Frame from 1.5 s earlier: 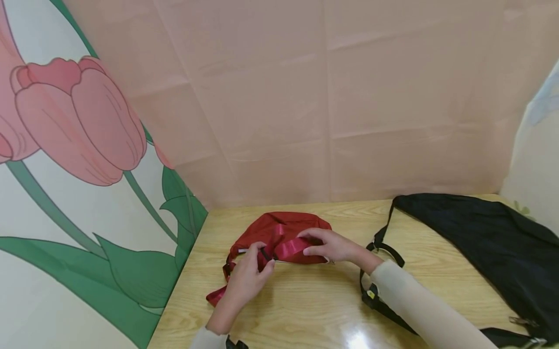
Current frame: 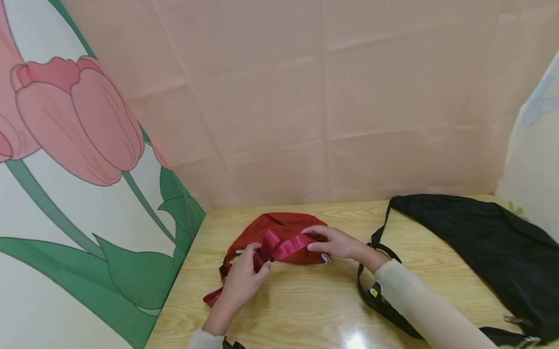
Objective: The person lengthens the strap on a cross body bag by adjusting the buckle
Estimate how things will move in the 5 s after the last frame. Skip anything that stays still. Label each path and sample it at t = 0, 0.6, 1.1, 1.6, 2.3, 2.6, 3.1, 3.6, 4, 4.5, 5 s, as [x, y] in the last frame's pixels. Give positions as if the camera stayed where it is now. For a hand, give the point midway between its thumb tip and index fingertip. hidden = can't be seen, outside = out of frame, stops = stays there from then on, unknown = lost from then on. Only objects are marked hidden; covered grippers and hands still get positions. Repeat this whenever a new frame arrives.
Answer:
right hand: [315, 241] [317, 239] [318, 238] [320, 237] [322, 236] [323, 235] [325, 235] [326, 234] [326, 234] [327, 233] [331, 231]

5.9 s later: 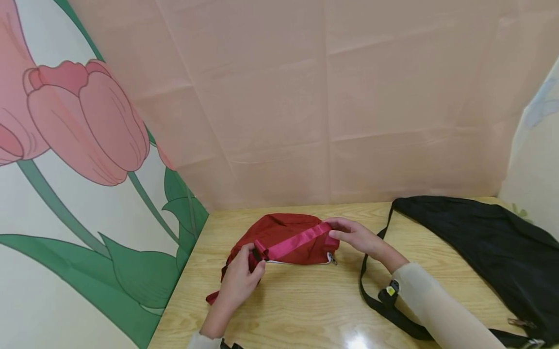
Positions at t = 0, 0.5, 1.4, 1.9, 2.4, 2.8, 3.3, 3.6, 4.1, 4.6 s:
right hand: [337, 228] [338, 227] [324, 250] [315, 269] [304, 275] [310, 267] [317, 251] [316, 249] [315, 250] [319, 248]

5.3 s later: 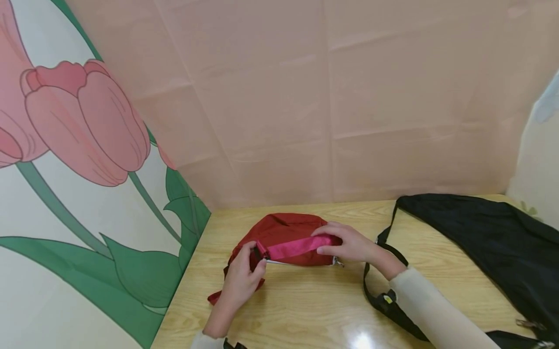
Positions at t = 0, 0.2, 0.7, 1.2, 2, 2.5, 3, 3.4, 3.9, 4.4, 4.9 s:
left hand: [271, 251] [271, 252] [269, 251] [268, 253] [282, 264] [293, 273] [302, 285] [307, 293] [307, 300] [305, 298] [300, 284]
right hand: [324, 245] [325, 244] [327, 243] [331, 240] [332, 240] [340, 245] [349, 258] [358, 269] [357, 275] [358, 280] [357, 283]

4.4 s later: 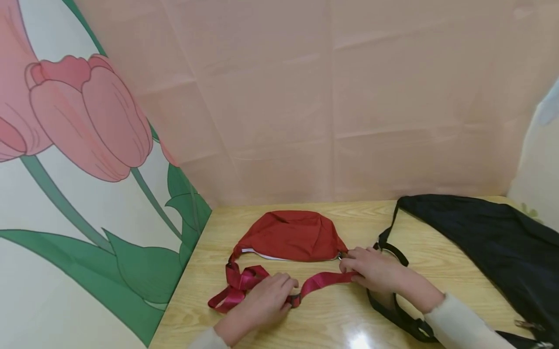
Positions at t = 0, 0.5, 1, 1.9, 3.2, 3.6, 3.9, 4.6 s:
red crossbody bag: [286, 238] [286, 238] [288, 238] [287, 238] [261, 232] [256, 231] stops
left hand: [304, 295] [300, 282] [283, 258] [281, 247] [250, 247] stops
right hand: [358, 278] [356, 281] [341, 285] [297, 309] [312, 286] [321, 282] [325, 278] [319, 277]

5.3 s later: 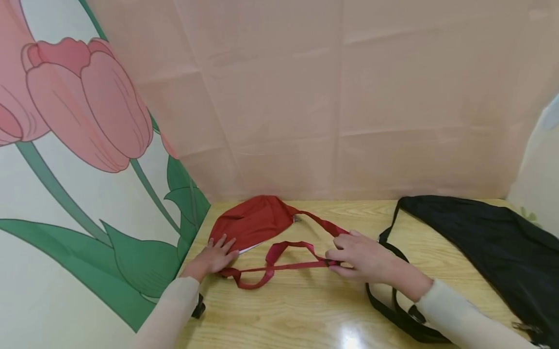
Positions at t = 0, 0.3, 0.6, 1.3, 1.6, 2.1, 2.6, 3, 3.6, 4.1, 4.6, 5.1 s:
red crossbody bag: [253, 225] [253, 224] [251, 222] [249, 218] [249, 218] [248, 222] [243, 223] [239, 223] [238, 222] [237, 222] [233, 224] [233, 224]
left hand: [246, 245] [246, 245] [245, 244] [244, 243] [243, 243] [243, 244] [241, 244] [238, 245] [235, 244] [234, 243] [254, 235] [305, 237]
right hand: [341, 267] [349, 263] [362, 259] [383, 255] [382, 254] [369, 262] [350, 267] [351, 269] [353, 270] [357, 266] [386, 259] [421, 264]

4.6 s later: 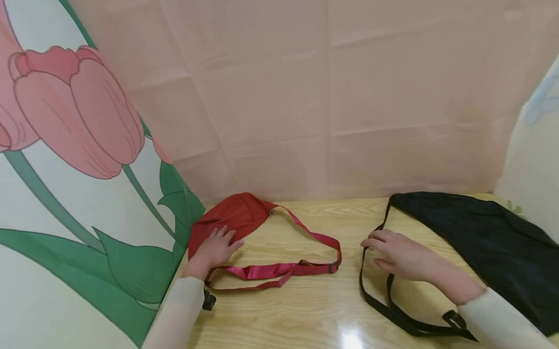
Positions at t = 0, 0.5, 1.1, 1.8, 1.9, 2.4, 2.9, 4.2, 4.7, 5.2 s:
black crossbody bag: [495, 242] [495, 242] [495, 242] [495, 242] [495, 242] [495, 242] [495, 242] [492, 240] [476, 234] [463, 231]
left hand: [249, 237] [299, 237] [356, 252] [415, 283] [421, 288] [450, 314] [455, 331] [414, 280] [402, 278] [440, 282]
right hand: [378, 255] [412, 259] [454, 276] [498, 307] [504, 311] [519, 330] [518, 339] [507, 303] [497, 278] [480, 273]

